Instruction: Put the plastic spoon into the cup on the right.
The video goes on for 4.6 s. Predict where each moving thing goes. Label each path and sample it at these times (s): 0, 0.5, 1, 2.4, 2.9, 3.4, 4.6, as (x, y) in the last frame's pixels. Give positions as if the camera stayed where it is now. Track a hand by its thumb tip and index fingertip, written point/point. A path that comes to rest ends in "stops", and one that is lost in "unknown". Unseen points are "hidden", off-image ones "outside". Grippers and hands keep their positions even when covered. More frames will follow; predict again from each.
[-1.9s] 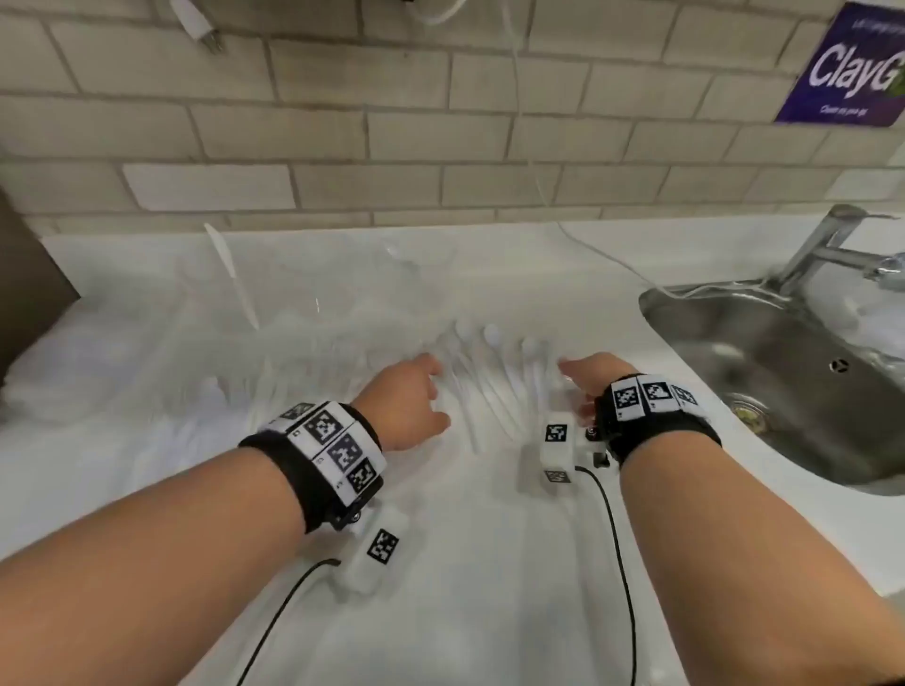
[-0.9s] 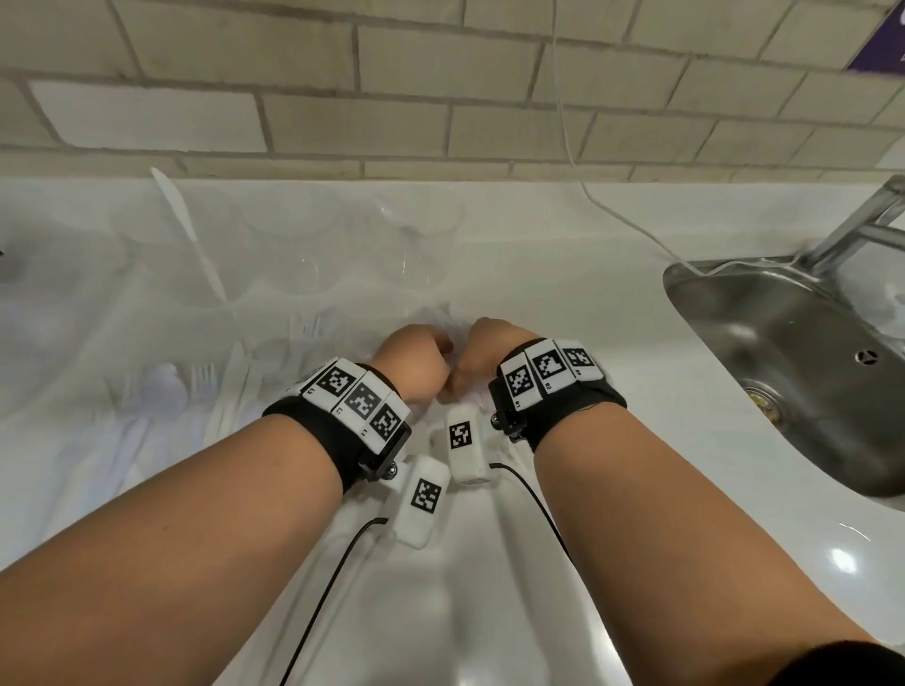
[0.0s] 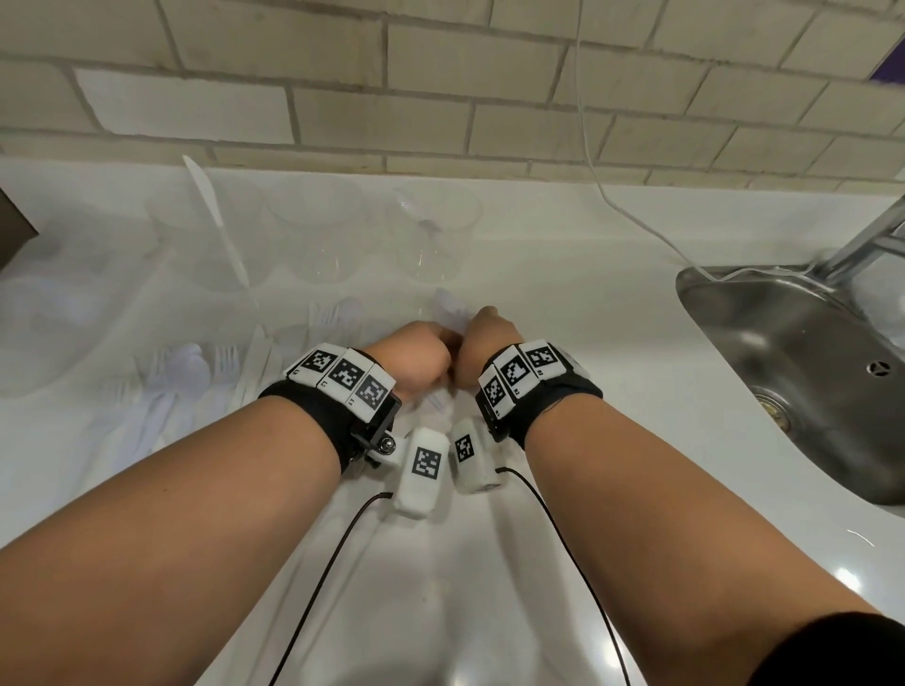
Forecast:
bunch of white plastic cutlery, mostly spoons: (452, 337) (434, 341) (290, 165) (189, 268) (114, 253) (73, 305) (143, 346)
left hand: (434, 375)/(476, 364) (391, 343)/(404, 314) (275, 306)/(351, 337) (208, 255)/(233, 253) (182, 236)/(194, 245) (144, 300)/(151, 301) (186, 383)/(235, 343)
right hand: (468, 362)/(481, 334) (470, 359)/(476, 330) (261, 243)/(284, 171) (170, 296)/(162, 294) (137, 351)/(130, 347) (165, 226)/(210, 257) (171, 162)/(182, 191)

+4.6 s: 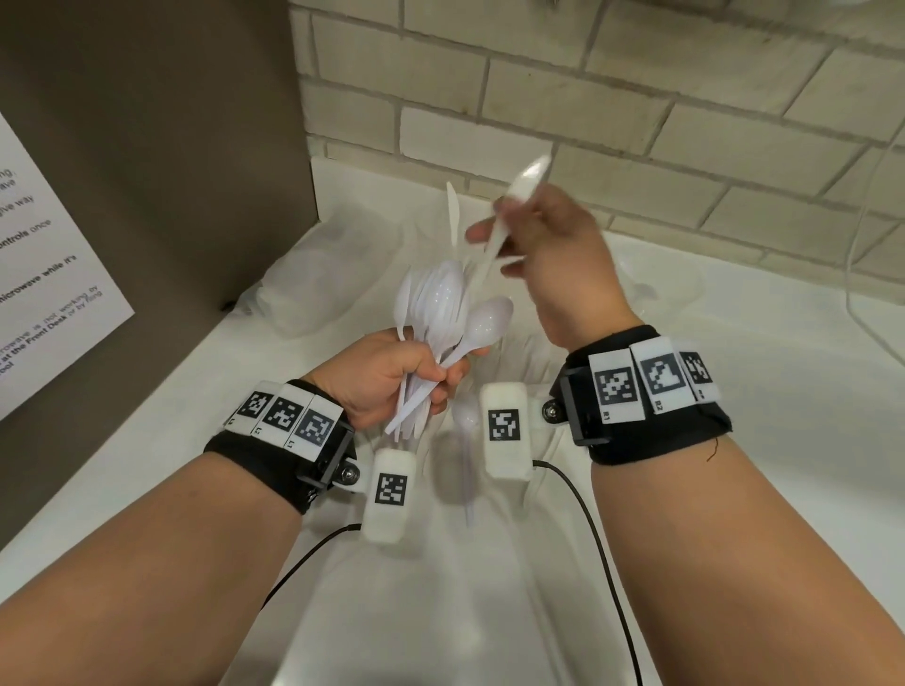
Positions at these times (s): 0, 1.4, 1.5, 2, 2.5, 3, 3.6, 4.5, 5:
bunch of white plastic cutlery, mostly spoons: (431, 339) (415, 352) (408, 346) (377, 322) (388, 320) (419, 319) (424, 320) (429, 306) (432, 295)
pair of white plastic knives: (502, 226) (602, 192) (589, 192) (500, 138) (448, 222) stops
bunch of white plastic forks: hidden hidden hidden hidden hidden hidden hidden (495, 232) (478, 251)
left hand: (442, 378)/(484, 355) (430, 380)/(481, 351) (429, 367)/(465, 344) (403, 328)/(408, 316) (418, 330)/(421, 316) (451, 319)/(454, 326) (450, 296)/(457, 318) (452, 306)/(427, 310) (452, 316)/(424, 302)
right hand: (502, 201)/(496, 224) (626, 138)/(605, 145) (608, 129)/(592, 130) (484, 127)/(478, 119) (457, 156)/(475, 141) (400, 283)/(438, 266) (434, 270)/(441, 267) (436, 220)/(462, 233) (416, 273)/(451, 269)

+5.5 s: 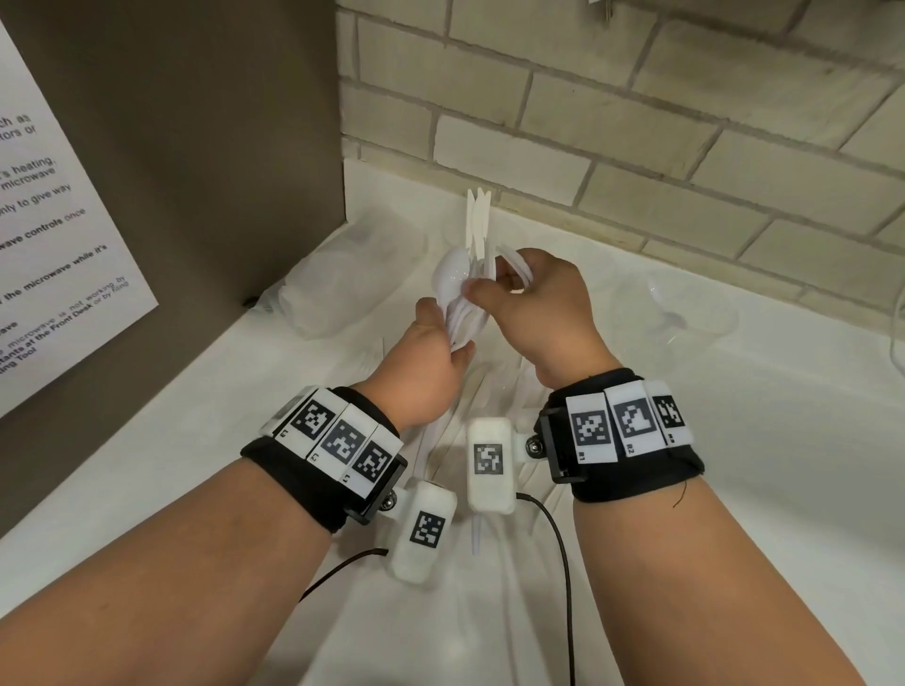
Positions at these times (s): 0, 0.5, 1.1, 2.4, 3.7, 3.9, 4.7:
bunch of white plastic cutlery, mostly spoons: (457, 311) (464, 331) (467, 343) (460, 351) (475, 327) (477, 329) (751, 277)
bunch of white plastic forks: (512, 269) (572, 237) (564, 270) (534, 279) (560, 268) stops
left hand: (469, 335)/(447, 325) (469, 338)/(486, 341) (490, 344)/(513, 355) (498, 329)/(510, 371) (510, 337)/(497, 343) (514, 331)/(501, 342) (529, 399)/(512, 350)
right hand: (473, 275)/(486, 288) (597, 182)/(594, 175) (514, 256)/(519, 246) (504, 258)/(509, 265) (583, 220)/(612, 195) (604, 191)/(618, 183) (763, 237)/(796, 235)

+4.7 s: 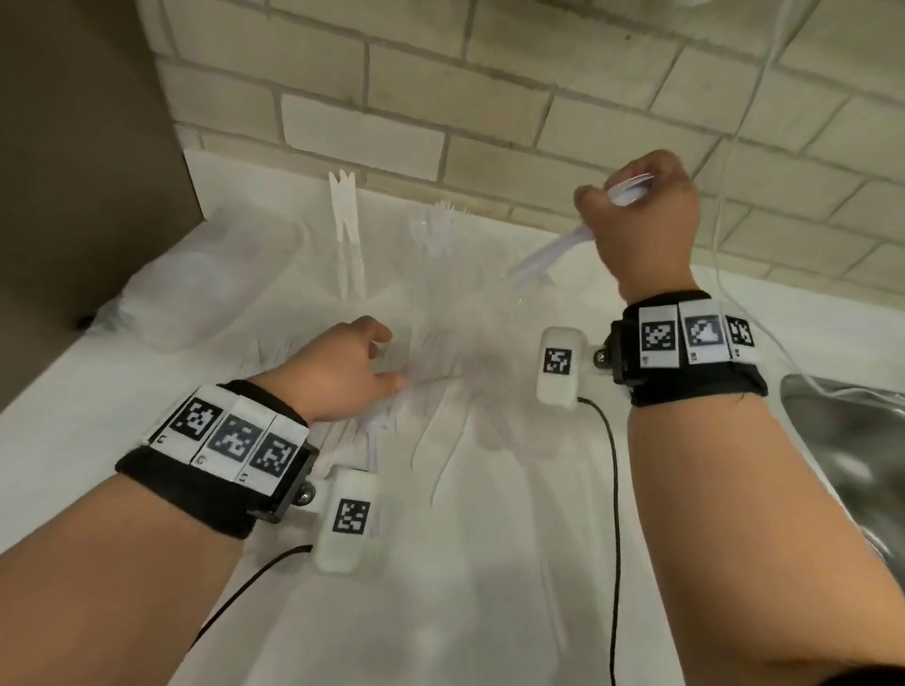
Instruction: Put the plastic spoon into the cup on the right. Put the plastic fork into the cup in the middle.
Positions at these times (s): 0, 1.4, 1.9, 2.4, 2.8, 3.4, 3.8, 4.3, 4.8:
bunch of white plastic cutlery, mostly spoons: (587, 229) (533, 269) stops
bunch of mixed white plastic cutlery: (417, 403) (423, 399) (413, 400) (415, 380) (406, 374) (396, 347) (367, 323) (339, 331) (400, 198)
left hand: (409, 374)/(390, 330) (401, 423)/(383, 361) (377, 384)/(393, 359) (384, 390)/(408, 375) (380, 408)/(405, 394) (382, 409)/(404, 392) (307, 239)/(286, 219) (302, 234)/(322, 226) (307, 278)/(391, 322)
right hand: (587, 190)/(610, 186) (482, 408)/(490, 414) (431, 362)/(448, 399) (395, 404)/(418, 400) (399, 394)/(409, 392) (399, 391)/(425, 373) (388, 385)/(386, 360) (351, 393)/(348, 364) (369, 257)/(372, 218)

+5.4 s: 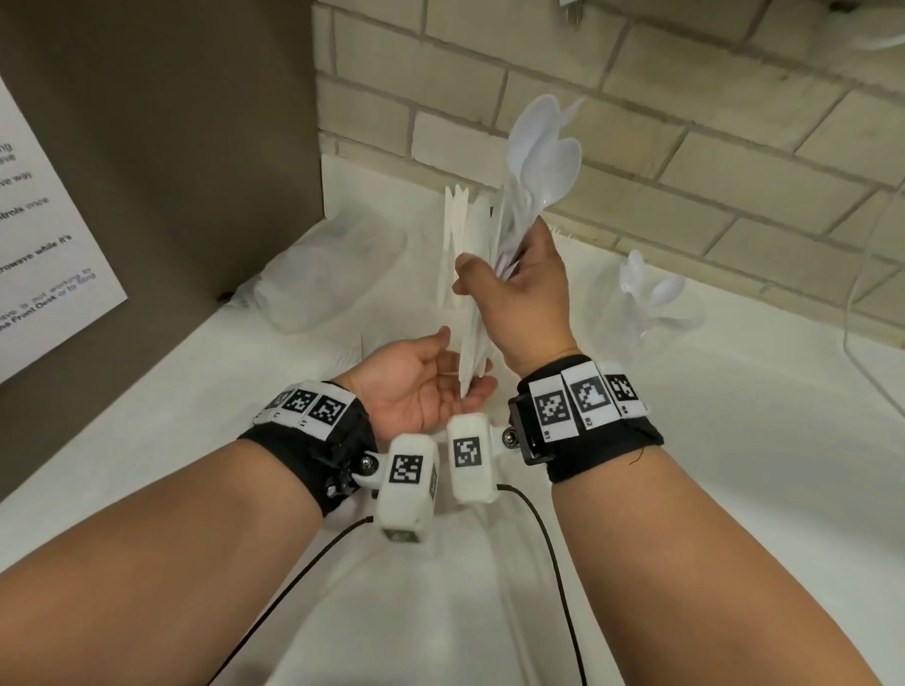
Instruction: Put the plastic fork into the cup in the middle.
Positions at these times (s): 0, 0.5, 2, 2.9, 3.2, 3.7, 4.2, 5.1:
bunch of mixed white plastic cutlery: (509, 233) (486, 258) (433, 304) (434, 323) (436, 324) (434, 331) (422, 328) (396, 313)
small bunch of white plastic knives: hidden hidden hidden hidden (443, 275) (570, 176) (461, 280) (561, 128)
left hand: (453, 330)/(488, 367) (451, 325)/(481, 322) (473, 294)/(492, 299) (479, 337)/(459, 344) (479, 342)/(462, 346) (469, 338)/(449, 354) (483, 348)/(482, 311) (424, 271)/(421, 322)
right hand: (461, 258)/(480, 226) (440, 281)/(472, 258) (410, 375)/(413, 372) (423, 274)/(444, 265) (436, 246)/(452, 266) (574, 127)/(574, 158) (416, 303)/(442, 302) (554, 104)/(548, 102)

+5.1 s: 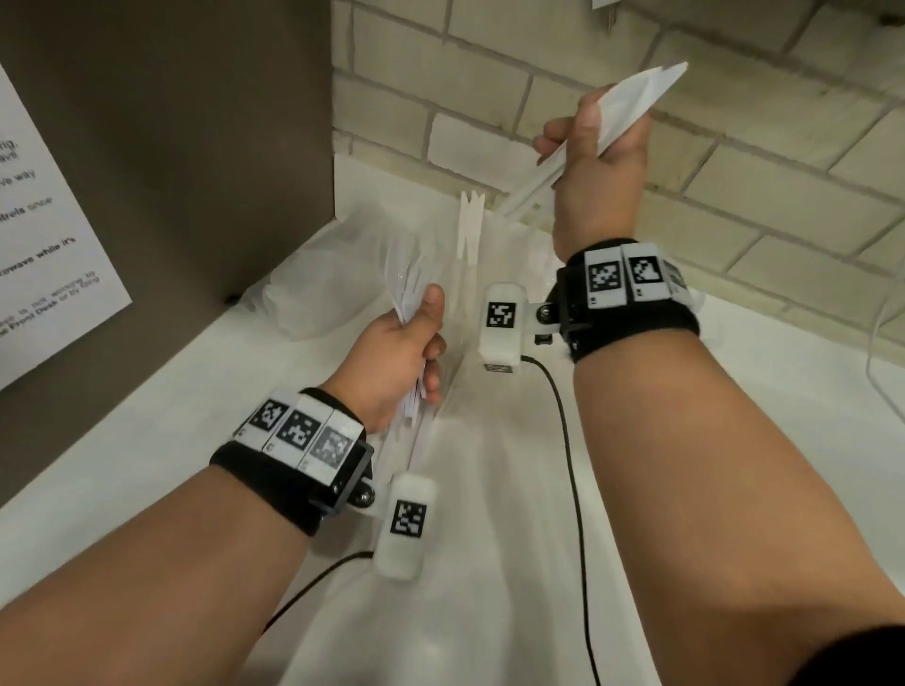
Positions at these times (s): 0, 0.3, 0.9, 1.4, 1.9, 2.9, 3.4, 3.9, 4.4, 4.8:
bunch of mixed white plastic cutlery: (412, 325) (386, 321) (405, 329) (453, 357) (456, 359) (471, 351) (457, 365) (461, 368) (460, 373) (474, 354)
small bunch of white plastic knives: (594, 139) (523, 143) (473, 241) stops
small bunch of white plastic forks: hidden hidden hidden hidden hidden (526, 311) (593, 271) (534, 330) (676, 233) (629, 208)
left hand: (443, 283)/(436, 335) (412, 282)/(413, 333) (427, 287)/(437, 338) (476, 316)/(495, 366) (498, 362)/(493, 386) (503, 365)/(486, 386) (488, 377)/(498, 403) (477, 393)/(489, 419) (486, 357)/(494, 375) (492, 338)/(496, 358)
right hand: (586, 112)/(578, 110) (503, 139)/(505, 128) (495, 162)/(497, 147) (478, 311)/(479, 288) (481, 327)/(492, 293) (544, 280)/(545, 284) (632, 232)/(601, 217) (485, 314)/(486, 329) (688, 194)/(677, 189) (614, 202)/(622, 180)

